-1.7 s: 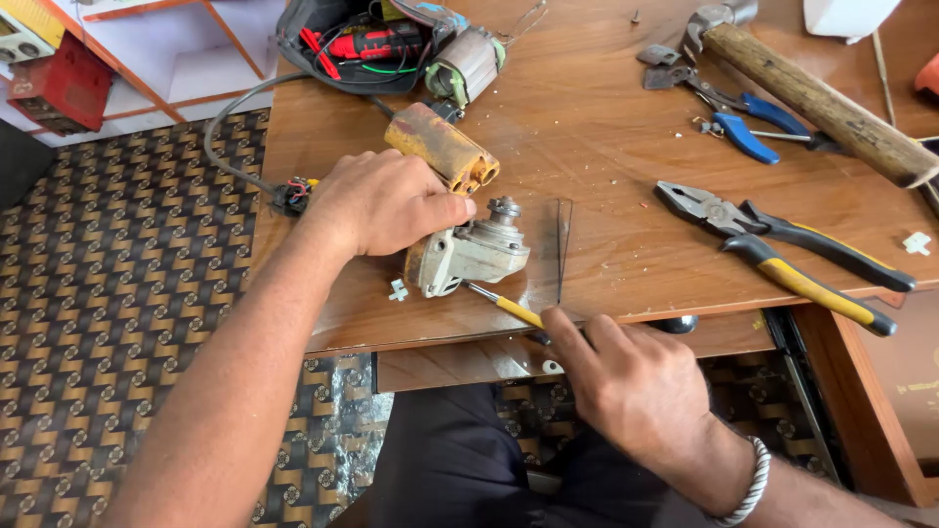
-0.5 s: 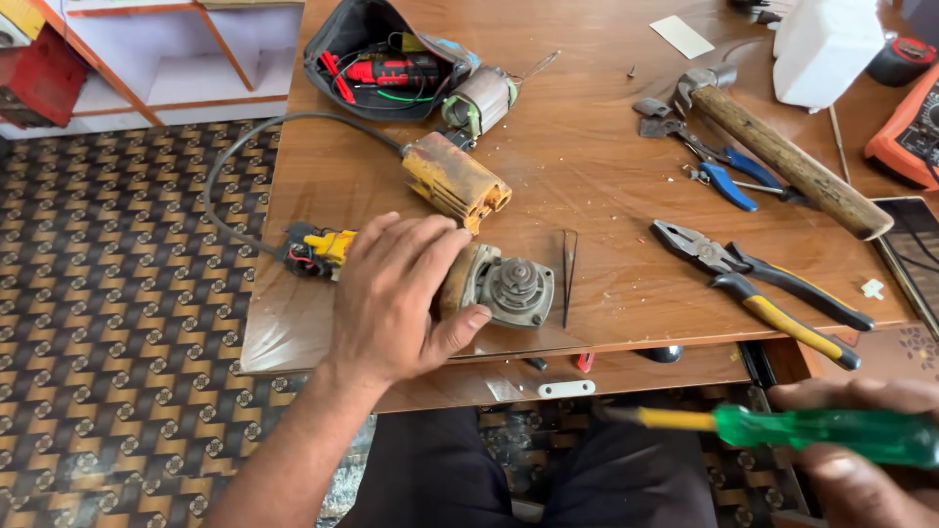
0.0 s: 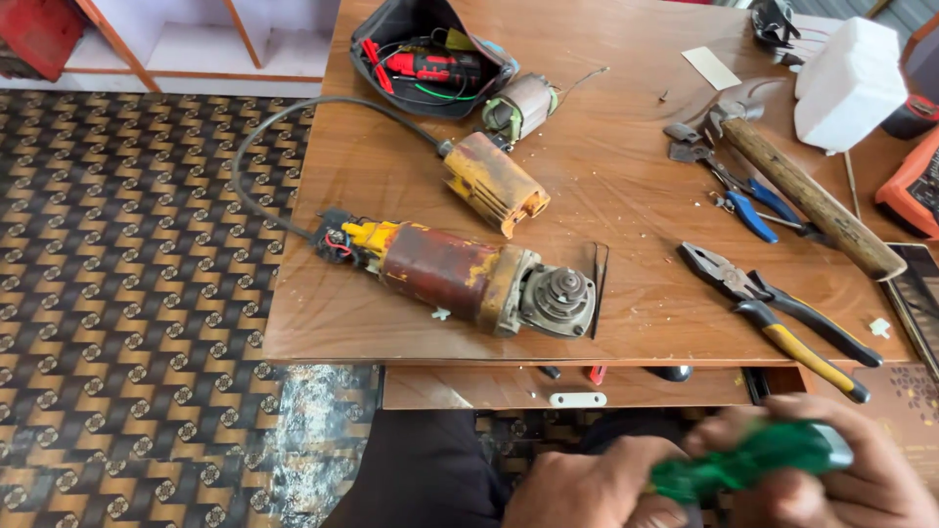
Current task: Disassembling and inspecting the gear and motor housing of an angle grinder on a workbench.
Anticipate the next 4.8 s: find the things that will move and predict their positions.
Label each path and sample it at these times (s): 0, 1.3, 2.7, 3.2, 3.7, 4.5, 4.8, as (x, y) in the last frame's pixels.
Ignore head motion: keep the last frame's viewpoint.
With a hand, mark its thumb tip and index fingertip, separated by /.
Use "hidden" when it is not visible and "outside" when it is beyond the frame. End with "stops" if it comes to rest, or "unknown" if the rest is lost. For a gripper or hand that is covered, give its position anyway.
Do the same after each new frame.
red and yellow angle grinder: (448, 276) (448, 276) (448, 276) (423, 259) (418, 259) stops
green-handled screwdriver with yellow shaft: (719, 469) (590, 363) hidden (835, 270) (785, 261) (641, 239) (632, 256)
left hand: (681, 496)/(662, 450) (461, 331)/(472, 303) (589, 362)/(575, 240) (576, 360)/(572, 253) (575, 368)/(571, 264) (594, 365)/(557, 270) (587, 354)/(556, 273)
right hand: (788, 487)/(779, 408) (728, 416)/(726, 380) unknown

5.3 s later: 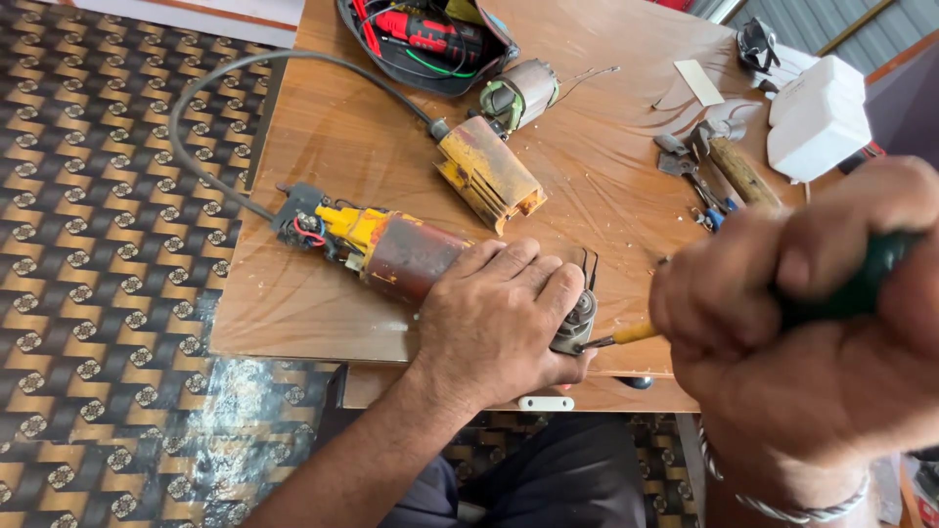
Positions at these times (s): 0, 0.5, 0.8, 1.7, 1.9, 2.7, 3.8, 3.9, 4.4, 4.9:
green-handled screwdriver with yellow shaft: (785, 301) (763, 296) (808, 322) (856, 312) (715, 296) (744, 309) (728, 308) (730, 299) (752, 293) (758, 291)
left hand: (588, 364)/(567, 282) (590, 362)/(561, 292) (593, 359)/(567, 291) (591, 365)/(563, 294) (587, 365)/(558, 296) (590, 365)/(561, 295) (599, 370)/(558, 298) (599, 370)/(560, 299) (599, 369)/(560, 293) (610, 365)/(563, 296)
right hand: outside/(813, 313) outside/(809, 279) outside/(830, 319) outside/(785, 312) outside/(745, 232) outside/(743, 273) (889, 322)/(769, 248) (885, 327)/(764, 241) unknown

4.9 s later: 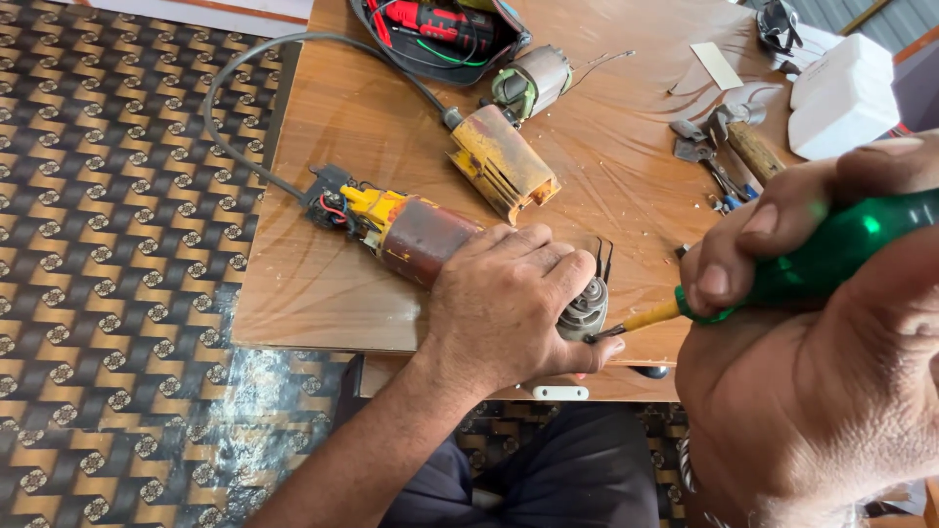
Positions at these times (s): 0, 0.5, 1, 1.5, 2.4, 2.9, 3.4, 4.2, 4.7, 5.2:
green-handled screwdriver with yellow shaft: (770, 276) (778, 291) (775, 276) (778, 285) (727, 296) (787, 269) (756, 260) (781, 276) (790, 290) (781, 294)
left hand: (621, 349)/(573, 280) (619, 351)/(576, 279) (620, 350)/(574, 282) (619, 355)/(579, 281) (629, 364)/(568, 288) (629, 364)/(571, 282) (626, 366)/(574, 279) (625, 375)/(570, 279) stops
right hand: (563, 513)/(557, 476) (579, 524)/(571, 494) (610, 497)/(598, 474) outside/(824, 521) outside/(812, 206) outside/(792, 194) outside/(835, 181) outside/(899, 208) outside/(936, 234) (919, 291)/outside

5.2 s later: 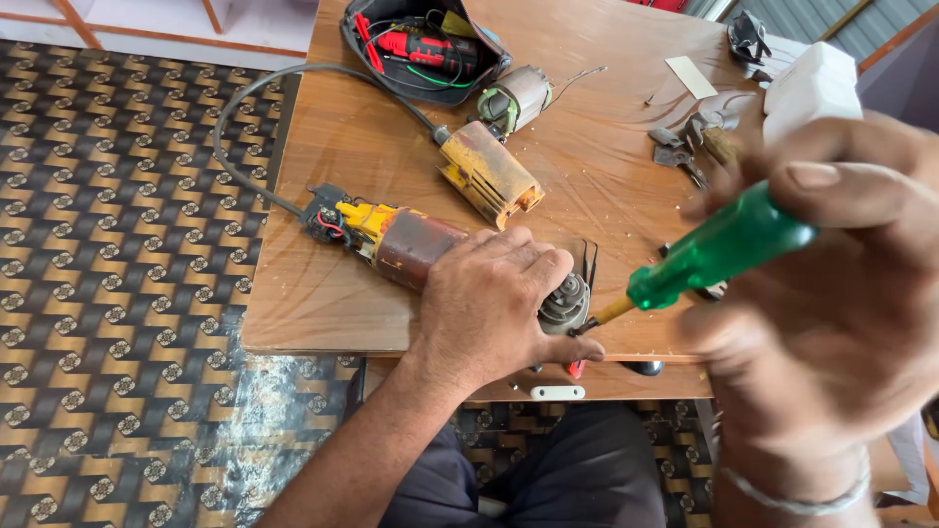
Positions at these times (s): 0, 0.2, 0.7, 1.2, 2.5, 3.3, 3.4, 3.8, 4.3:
green-handled screwdriver with yellow shaft: (697, 261) (703, 263) (723, 249) (718, 263) (716, 238) (724, 240) (723, 258) (719, 244) (757, 235)
left hand: (606, 365)/(549, 274) (607, 365)/(552, 271) (607, 363)/(552, 271) (607, 364)/(549, 273) (601, 358)/(575, 259) (585, 342)/(608, 283) (585, 342)/(609, 288) (582, 338)/(606, 293) (580, 340)/(605, 296)
right hand: (787, 246)/(814, 176) (777, 261)/(830, 162) (795, 262)/(848, 175) (727, 268)/(803, 188) (787, 242)/(839, 150) (748, 250)/(810, 206) (779, 273)/(816, 208) (771, 253)/(806, 183) (837, 220)/(876, 138)

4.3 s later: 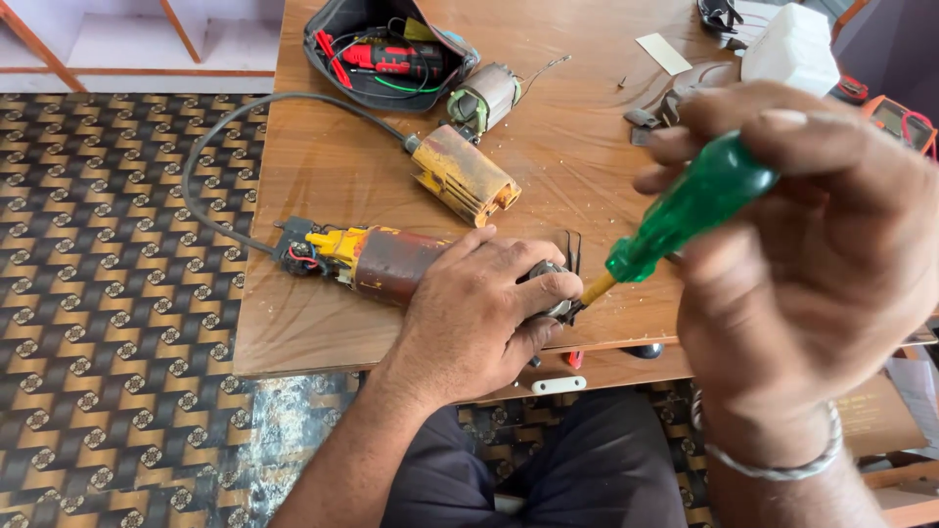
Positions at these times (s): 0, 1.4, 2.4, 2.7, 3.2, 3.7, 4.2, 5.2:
green-handled screwdriver with yellow shaft: (672, 220) (678, 204) (698, 206) (707, 209) (710, 205) (688, 231) (713, 235) (679, 244)
left hand: (553, 333)/(571, 287) (561, 328)/(574, 289) (562, 331)/(573, 291) (565, 332)/(575, 291) (572, 328)/(575, 295) (570, 319)/(575, 300) (562, 322)/(576, 297) (570, 326)/(575, 297)
right hand: (731, 200)/(782, 107) (712, 196)/(761, 111) (749, 222)/(791, 118) (749, 215)/(805, 125) (671, 239)/(819, 146) (652, 274)/(789, 179) (735, 246)/(785, 152) (710, 234)/(761, 151)

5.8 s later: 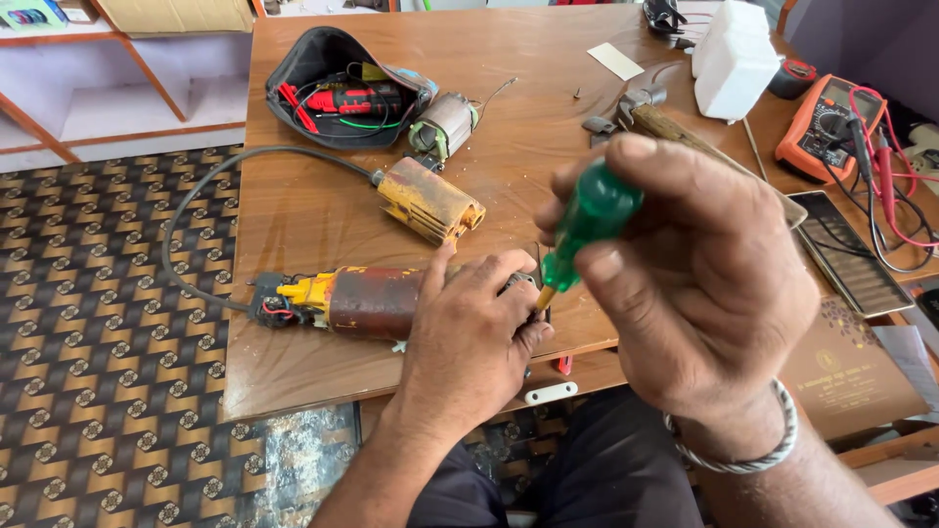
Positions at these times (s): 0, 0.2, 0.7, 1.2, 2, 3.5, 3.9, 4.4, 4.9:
red and yellow angle grinder: (393, 302) (395, 305) (400, 304) (418, 298) (419, 297) (405, 297) (399, 293) (397, 298) (404, 307)
green-handled screwdriver with yellow shaft: (581, 238) (596, 248) (790, 317) (786, 361) (769, 372) (766, 382) (745, 380) (737, 378) (731, 383)
left hand: (548, 332)/(535, 306) (546, 331)/(536, 300) (561, 341)/(545, 314) (564, 351)/(566, 317) (552, 332)/(563, 301) (550, 330)/(554, 305) (556, 326)/(570, 289) (567, 332)/(551, 294) (419, 209)/(417, 201)
right hand: (590, 252)/(642, 144) (575, 269)/(651, 155) (832, 345)/(920, 282) (827, 371)/(877, 312) (799, 376)/(832, 324) (798, 389)/(827, 341) (779, 386)/(802, 338) (767, 384)/(791, 337) (757, 385)/(780, 332)

